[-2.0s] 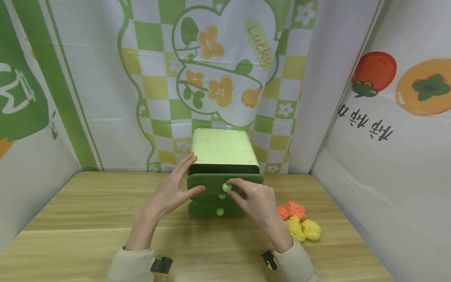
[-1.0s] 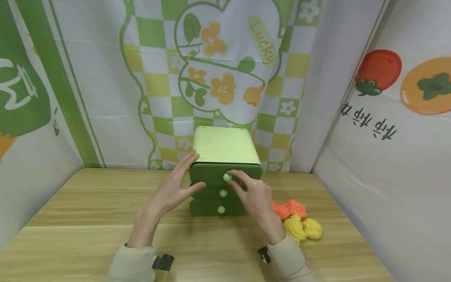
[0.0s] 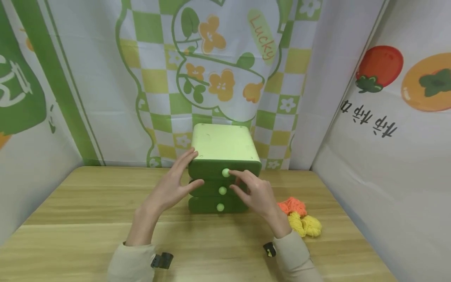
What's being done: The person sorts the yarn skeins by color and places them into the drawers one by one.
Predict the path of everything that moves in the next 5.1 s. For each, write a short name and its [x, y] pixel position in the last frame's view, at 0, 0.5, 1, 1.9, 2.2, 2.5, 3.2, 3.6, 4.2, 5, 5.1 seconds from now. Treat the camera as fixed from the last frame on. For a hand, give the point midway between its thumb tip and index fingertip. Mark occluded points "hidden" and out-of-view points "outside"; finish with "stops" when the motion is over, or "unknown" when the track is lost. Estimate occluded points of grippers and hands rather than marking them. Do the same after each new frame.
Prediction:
green middle drawer with round knob: [221, 189] [221, 189] [221, 189] [222, 189] [222, 189] [222, 189] [222, 189] [222, 192] [222, 199] [221, 205] [222, 205]
right hand: [223, 179] [222, 187] [218, 191] [217, 190] [218, 190] [217, 191] [218, 190] [219, 192] [219, 200] [221, 209] [221, 209]

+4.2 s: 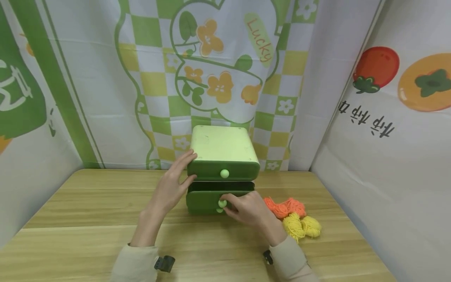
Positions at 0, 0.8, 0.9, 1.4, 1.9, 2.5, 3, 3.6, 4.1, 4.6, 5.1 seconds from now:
right hand: [218, 202] [220, 210] [220, 210] [216, 212] [227, 204] [245, 193] [253, 193] [261, 194] [265, 197] [267, 200] [267, 204]

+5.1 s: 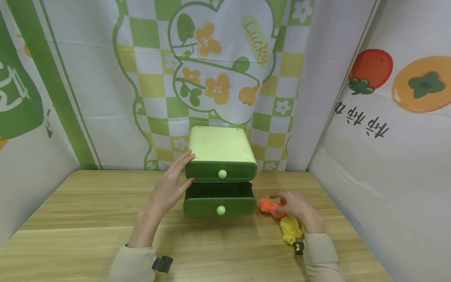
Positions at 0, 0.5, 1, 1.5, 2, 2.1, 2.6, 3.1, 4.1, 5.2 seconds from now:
orange yarn skein: [271, 208] [271, 208] [271, 209] [271, 202] [268, 192] [268, 190] [267, 183] [268, 180] [272, 169] [270, 172]
right hand: [265, 204] [266, 209] [268, 208] [267, 201] [265, 193] [265, 191] [264, 185] [265, 182] [270, 172] [269, 173]

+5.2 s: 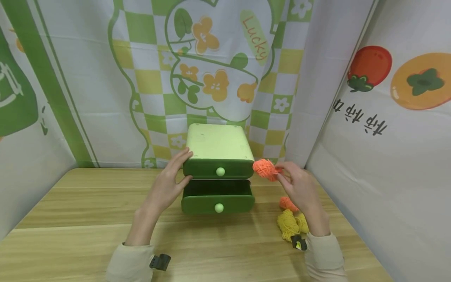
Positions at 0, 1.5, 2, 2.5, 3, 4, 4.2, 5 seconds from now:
orange yarn skein: [268, 170] [243, 177] [235, 181] [225, 185] [219, 186] [213, 188] [212, 187] [207, 191]
right hand: [268, 171] [248, 177] [239, 180] [228, 183] [223, 185] [216, 187] [216, 188] [225, 184]

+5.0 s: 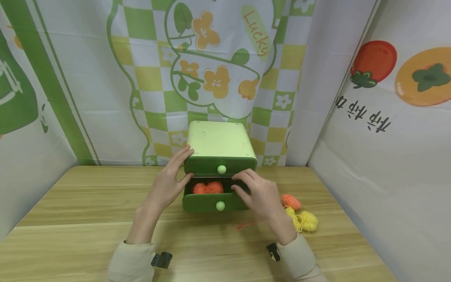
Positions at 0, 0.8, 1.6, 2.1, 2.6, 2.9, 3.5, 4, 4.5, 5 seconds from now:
right hand: [226, 182] [252, 174] [267, 174] [272, 177] [276, 185] [277, 191] [279, 197] [279, 200] [278, 198] [276, 190]

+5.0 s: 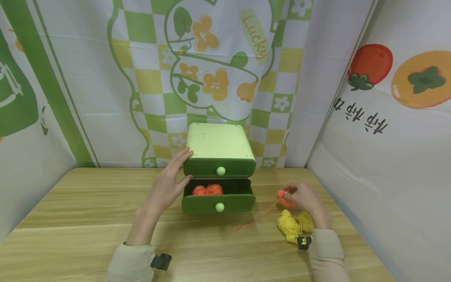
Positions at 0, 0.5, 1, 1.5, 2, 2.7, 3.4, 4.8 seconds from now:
orange yarn skein with loose strand: [285, 198] [284, 184] [279, 172] [276, 164] [273, 161] [273, 144] [263, 121] [245, 136]
right hand: [275, 192] [276, 179] [273, 170] [272, 165] [270, 164] [269, 146] [260, 122] [240, 137]

